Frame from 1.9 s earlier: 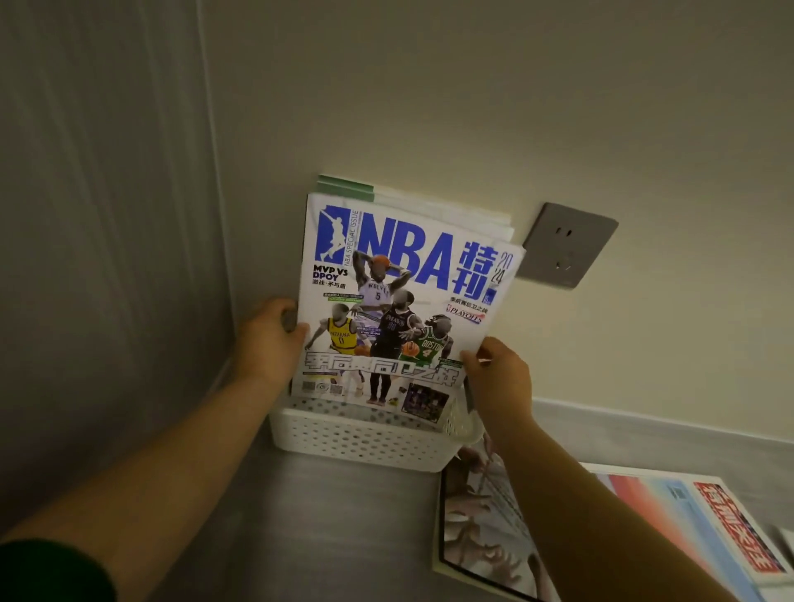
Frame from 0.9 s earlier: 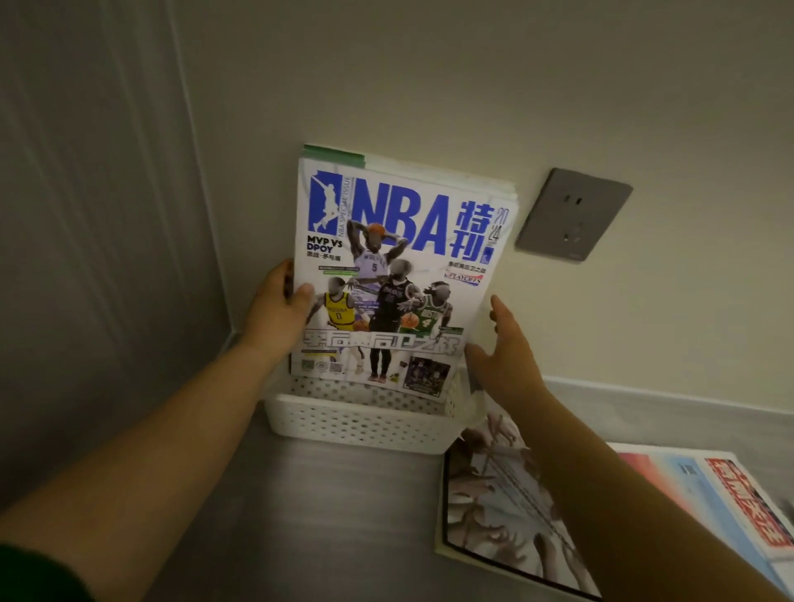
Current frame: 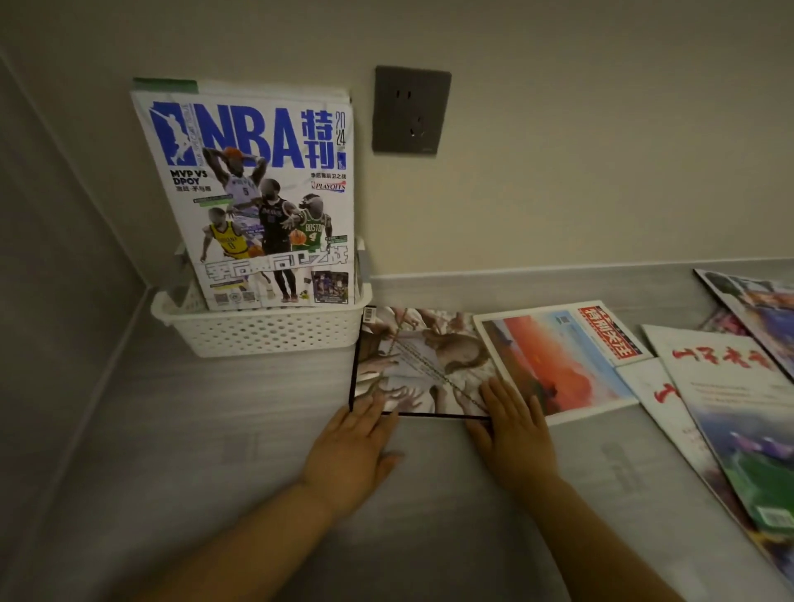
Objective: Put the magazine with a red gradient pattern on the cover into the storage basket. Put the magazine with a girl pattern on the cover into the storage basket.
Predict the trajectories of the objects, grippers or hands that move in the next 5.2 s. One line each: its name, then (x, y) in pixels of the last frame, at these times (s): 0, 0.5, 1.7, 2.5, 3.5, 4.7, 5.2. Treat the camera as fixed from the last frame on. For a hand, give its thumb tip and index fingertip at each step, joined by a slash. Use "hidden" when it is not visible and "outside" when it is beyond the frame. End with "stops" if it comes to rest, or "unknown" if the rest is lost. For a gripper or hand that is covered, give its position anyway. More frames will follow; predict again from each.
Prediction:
magazine with red gradient cover: (561, 360) (553, 361) (484, 284) (242, 183) (269, 223) (244, 216) (244, 216)
black-bordered magazine with girl and chains: (422, 362) (422, 362) (422, 362) (422, 362) (422, 362) (443, 367) (446, 390)
left hand: (403, 441)/(400, 395) (486, 350)/(481, 340) (399, 298)/(406, 310) (151, 197)/(149, 192) (182, 225)/(176, 220) (414, 325)/(409, 301) (433, 346)/(420, 334)
right hand: (467, 411)/(481, 371) (540, 420)/(565, 384) (546, 329)/(544, 304) (311, 188)/(303, 180) (326, 239)/(328, 221) (499, 388)/(527, 361) (514, 390)/(542, 360)

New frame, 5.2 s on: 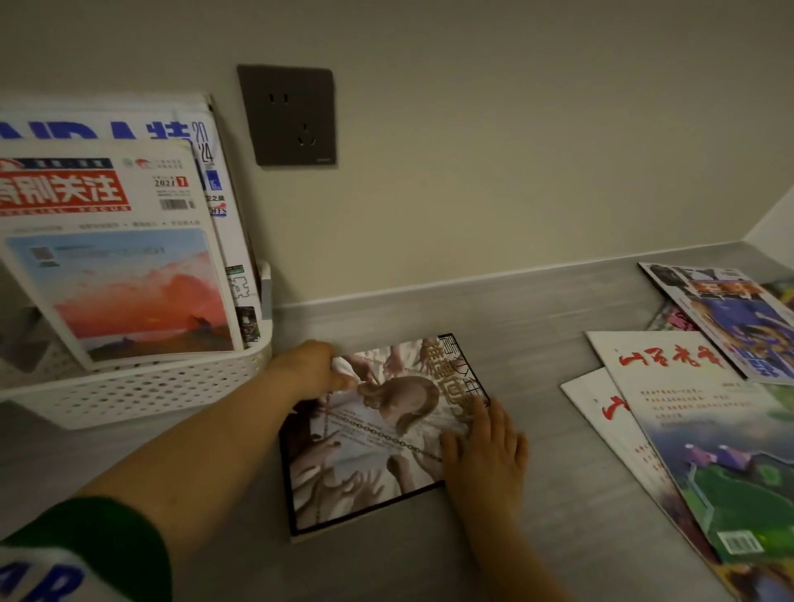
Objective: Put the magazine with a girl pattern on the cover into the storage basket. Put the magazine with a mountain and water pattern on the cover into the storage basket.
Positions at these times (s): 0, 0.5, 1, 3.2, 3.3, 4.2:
black-bordered magazine with girl and chains: (378, 428) (387, 359) (202, 192) (117, 262) stops
left hand: (358, 380)/(346, 366) (308, 353)/(282, 369) (46, 248)/(62, 225) unknown
right hand: (450, 422)/(480, 384) (447, 407)/(465, 373) (253, 241)/(236, 222) unknown

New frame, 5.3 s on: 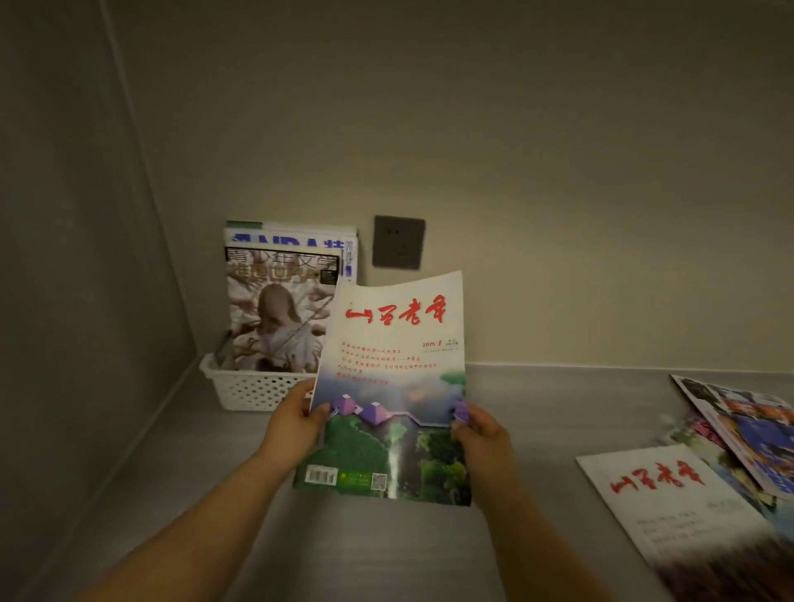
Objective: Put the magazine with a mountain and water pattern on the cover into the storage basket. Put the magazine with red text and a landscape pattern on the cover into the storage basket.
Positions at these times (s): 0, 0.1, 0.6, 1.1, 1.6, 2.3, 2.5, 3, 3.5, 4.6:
magazine with green lake scenery cover: (391, 391) (359, 369) (291, 272) (304, 308) (310, 314) (293, 313) stops
magazine with red text and brown forest cover: (689, 528) (689, 528) (689, 528) (689, 528) (689, 528) (689, 528) (689, 528) (689, 528) (756, 569) (415, 345)
left hand: (327, 404)/(329, 379) (286, 380)/(287, 356) (206, 302)/(201, 291) (228, 329)/(226, 325) (232, 308)/(244, 290) (276, 382)/(261, 345) (331, 426)/(339, 413) (585, 559)/(562, 505) (696, 579)/(653, 545) (332, 379)/(332, 359)
right hand: (451, 423)/(437, 408) (413, 411)/(400, 394) (331, 311)/(330, 319) (339, 333)/(340, 340) (333, 335)/(344, 310) (363, 363)/(363, 339) (441, 419)/(435, 393) (773, 591)/outside outside (475, 398)/(469, 389)

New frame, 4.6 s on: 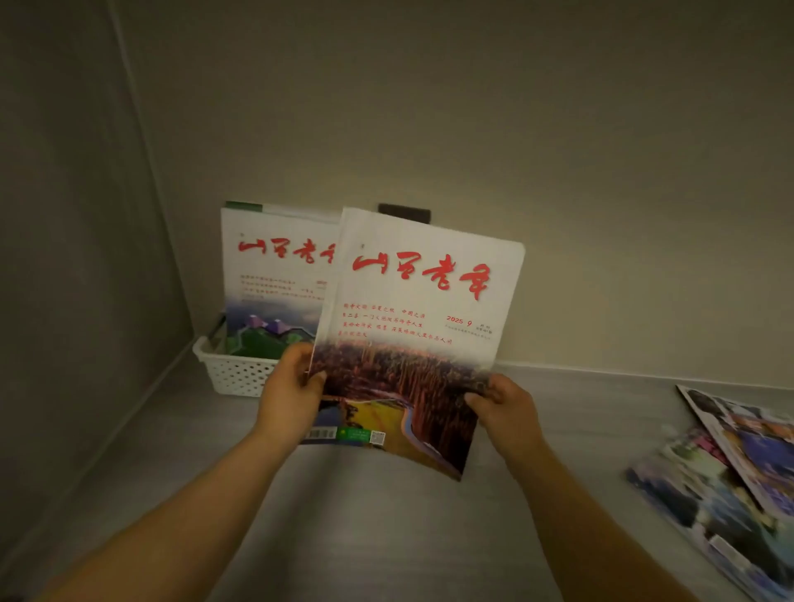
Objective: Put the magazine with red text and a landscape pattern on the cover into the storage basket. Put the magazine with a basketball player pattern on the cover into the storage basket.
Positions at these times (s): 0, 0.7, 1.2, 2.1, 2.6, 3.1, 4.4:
magazine with red text and brown forest cover: (407, 341) (272, 277) (277, 279) (286, 292) stops
magazine with three blue-jersey basketball players: (751, 441) (751, 441) (751, 441) (751, 441) (751, 441) (751, 441) (752, 463)
left hand: (320, 371)/(321, 349) (212, 292)/(213, 289) (213, 297)/(215, 289) (245, 326)/(237, 297) (435, 433)/(450, 432) (676, 545)/(678, 530) outside/(737, 493)
right hand: (467, 399)/(461, 389) (344, 300)/(346, 303) (331, 303)/(330, 307) (367, 351)/(376, 340) (582, 480)/(572, 467) outside outside

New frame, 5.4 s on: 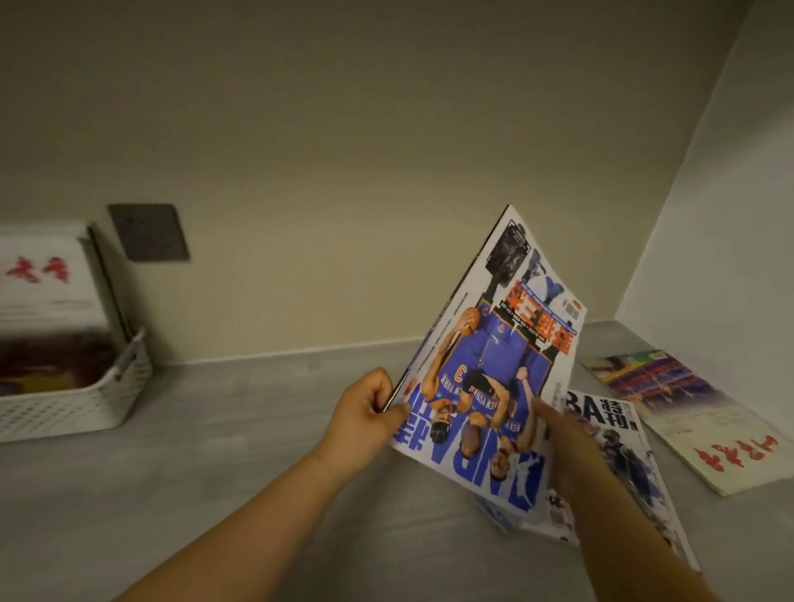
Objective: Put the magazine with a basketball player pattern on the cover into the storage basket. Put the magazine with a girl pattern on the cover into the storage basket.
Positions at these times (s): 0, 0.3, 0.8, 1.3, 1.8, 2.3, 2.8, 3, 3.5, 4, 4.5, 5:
magazine with three blue-jersey basketball players: (490, 372) (328, 346) (50, 297) (15, 282) (39, 327) (34, 323) (20, 320) stops
magazine with girl in blue and pink title: (496, 511) (496, 511) (496, 511) (496, 511) (496, 511) (496, 511) (496, 511) (496, 511) (496, 511) (545, 430) (537, 431) (535, 431)
left hand: (405, 402)/(381, 406) (198, 383)/(182, 351) outside outside outside outside (104, 412)/(118, 408) (234, 452)/(239, 450) (415, 482)/(407, 461) (448, 453)/(421, 406) (449, 459)/(420, 419) (432, 440)/(441, 446)
right hand: (526, 403)/(523, 409) (353, 364)/(344, 366) (73, 320)/(65, 313) (63, 299)/(71, 297) (95, 323)/(108, 317) (75, 331)/(110, 299) (249, 404)/(244, 394) (423, 455)/(419, 444) (554, 492)/(577, 462) (552, 494)/(573, 465) stops

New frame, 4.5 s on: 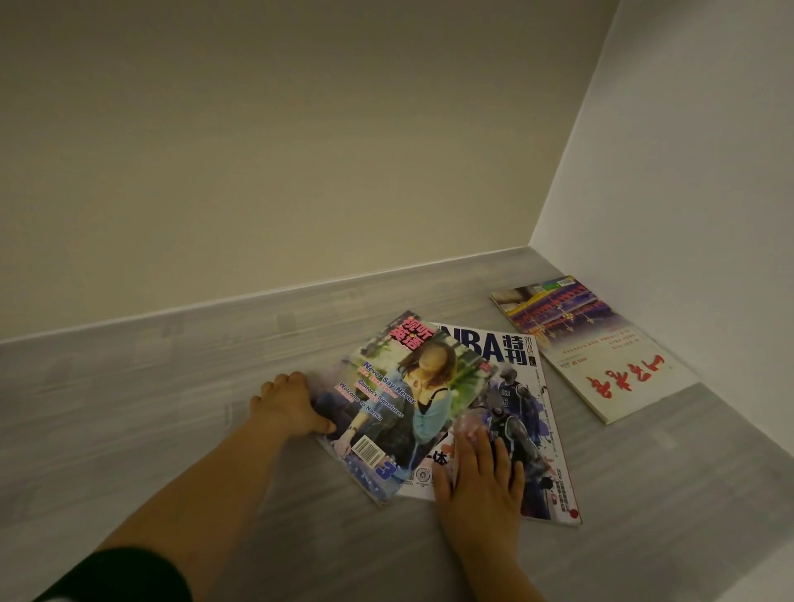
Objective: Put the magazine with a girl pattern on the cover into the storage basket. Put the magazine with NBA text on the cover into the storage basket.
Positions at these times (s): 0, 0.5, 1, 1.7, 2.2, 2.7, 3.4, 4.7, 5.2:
magazine with girl in blue and pink title: (399, 403) (383, 409) (205, 374) outside outside outside outside hidden hidden
NBA magazine with large number 3: (499, 416) (499, 416) (499, 416) (499, 416) (499, 416) (499, 416) (499, 416) (470, 410) (468, 407)
left hand: (332, 426)/(303, 383) (303, 412)/(309, 420) (108, 418)/(95, 429) outside outside outside outside (428, 447)/(422, 438) (394, 435)/(403, 427)
right hand: (437, 452)/(464, 417) (441, 450)/(463, 416) (322, 390)/(318, 372) outside outside outside outside (512, 473)/(536, 435) (537, 449)/(578, 434)

